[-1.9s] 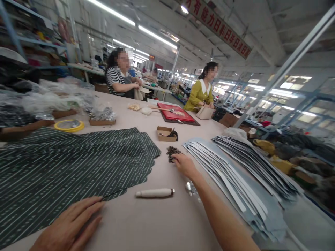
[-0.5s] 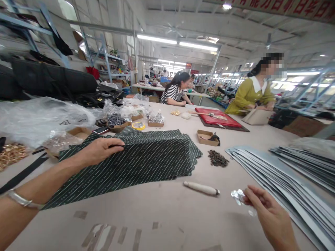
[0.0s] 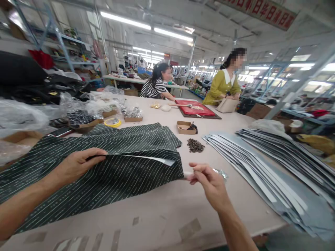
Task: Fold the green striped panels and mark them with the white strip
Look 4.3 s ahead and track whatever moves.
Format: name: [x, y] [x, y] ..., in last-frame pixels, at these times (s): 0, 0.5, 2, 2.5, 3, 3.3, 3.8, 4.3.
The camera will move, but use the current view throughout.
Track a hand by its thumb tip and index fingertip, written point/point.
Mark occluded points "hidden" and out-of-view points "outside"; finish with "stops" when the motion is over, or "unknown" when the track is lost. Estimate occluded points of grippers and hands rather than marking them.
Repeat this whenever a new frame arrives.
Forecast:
green striped fabric panel with white strip: [105, 181] [104, 183] [145, 250] outside outside outside [149, 249] outside
right hand: [196, 171]/[192, 173] [171, 167]/[168, 169] [159, 207]/[157, 208] [156, 202]/[153, 204] [155, 202]/[152, 204] [157, 203]/[153, 206] [159, 208]/[154, 210] [163, 222]/[156, 225]

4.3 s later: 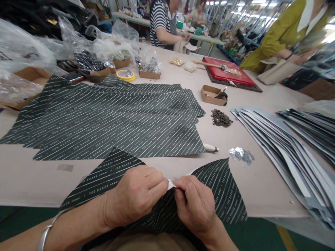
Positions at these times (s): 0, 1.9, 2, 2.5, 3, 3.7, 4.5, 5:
green striped fabric panel with white strip: [162, 206] hidden [161, 195] [157, 203] [159, 203] [157, 200] [160, 207] [158, 212]
white-handled hand tool: [209, 148] [209, 148] [209, 148] [209, 148] [209, 148] [234, 135] [193, 166] [189, 165]
small silver washer: hidden hidden [244, 156] [167, 165] [166, 164] [166, 166] [166, 167] hidden
right hand: [179, 187]/[172, 188] [245, 161]/[244, 159] [242, 158]/[242, 157] [170, 166]/[169, 164] [171, 164]/[167, 165] [219, 147]/[223, 135] [214, 141]/[209, 162] [198, 138]/[197, 161]

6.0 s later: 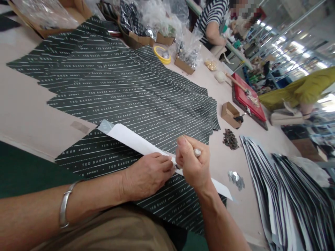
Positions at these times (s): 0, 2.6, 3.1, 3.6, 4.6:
green striped fabric panel with white strip: [147, 185] [267, 194] stops
green striped fabric panel with white strip: [136, 105] [136, 105] [136, 105] [136, 105] [160, 189]
white-handled hand tool: [191, 156] [222, 159] stops
right hand: [179, 138]/[185, 161] [270, 170]/[273, 168] [239, 145]/[241, 143] [223, 142]/[219, 142] [257, 148]/[248, 149]

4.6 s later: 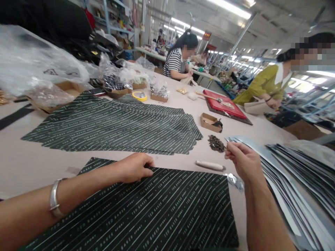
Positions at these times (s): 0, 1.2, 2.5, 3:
green striped fabric panel with white strip: [147, 209] [153, 221] [154, 222] [159, 226]
left hand: [152, 174]/[151, 175] [170, 185]/[168, 187] [164, 186]/[161, 193] [166, 196]/[161, 205]
right hand: [226, 145]/[224, 148] [174, 185]/[173, 184] [175, 192]/[170, 192] [178, 203]/[172, 204]

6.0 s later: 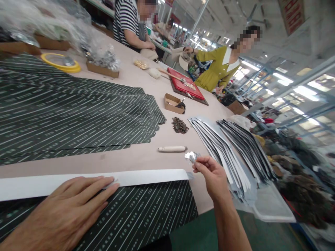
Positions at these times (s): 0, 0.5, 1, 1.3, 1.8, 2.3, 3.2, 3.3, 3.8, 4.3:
green striped fabric panel with white strip: [110, 216] [107, 227] [106, 231] [108, 230] [109, 221] [114, 226] [121, 211] [121, 211] [123, 213] [115, 209]
white-handled hand tool: [172, 149] [172, 149] [172, 149] [167, 150] [168, 159] [150, 173] [108, 168] [90, 166] [102, 171] [154, 146]
small silver washer: [194, 161] [111, 183] [115, 180] [113, 180] [111, 182] hidden hidden hidden hidden [110, 182]
left hand: [96, 198]/[117, 189] [105, 201]/[116, 188] [105, 202]/[115, 186] [106, 202]/[117, 187] [106, 202]/[116, 188] [105, 202]/[115, 188] [105, 203]/[112, 194] [106, 202]/[111, 195] [107, 202]/[109, 199] [97, 201]/[104, 197]
right hand: [196, 162]/[197, 162] [120, 181]/[113, 183] [124, 177]/[114, 180] [158, 152]/[159, 145] [183, 144]/[177, 148] [163, 147]/[164, 169] [71, 148]/[103, 171] [40, 150]/[85, 169] [63, 155]/[94, 176] [129, 146]/[145, 158]

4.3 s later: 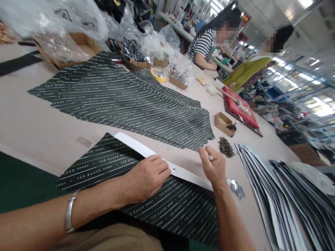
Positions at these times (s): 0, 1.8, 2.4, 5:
green striped fabric panel with white strip: [147, 190] outside stops
white-handled hand tool: [210, 158] [210, 170] stops
left hand: [165, 178]/[167, 178] [168, 136]/[170, 133] [166, 145]/[165, 146] unknown
right hand: [195, 150]/[202, 164] [244, 161]/[241, 159] [222, 153]/[220, 154] [226, 189]/[221, 187]

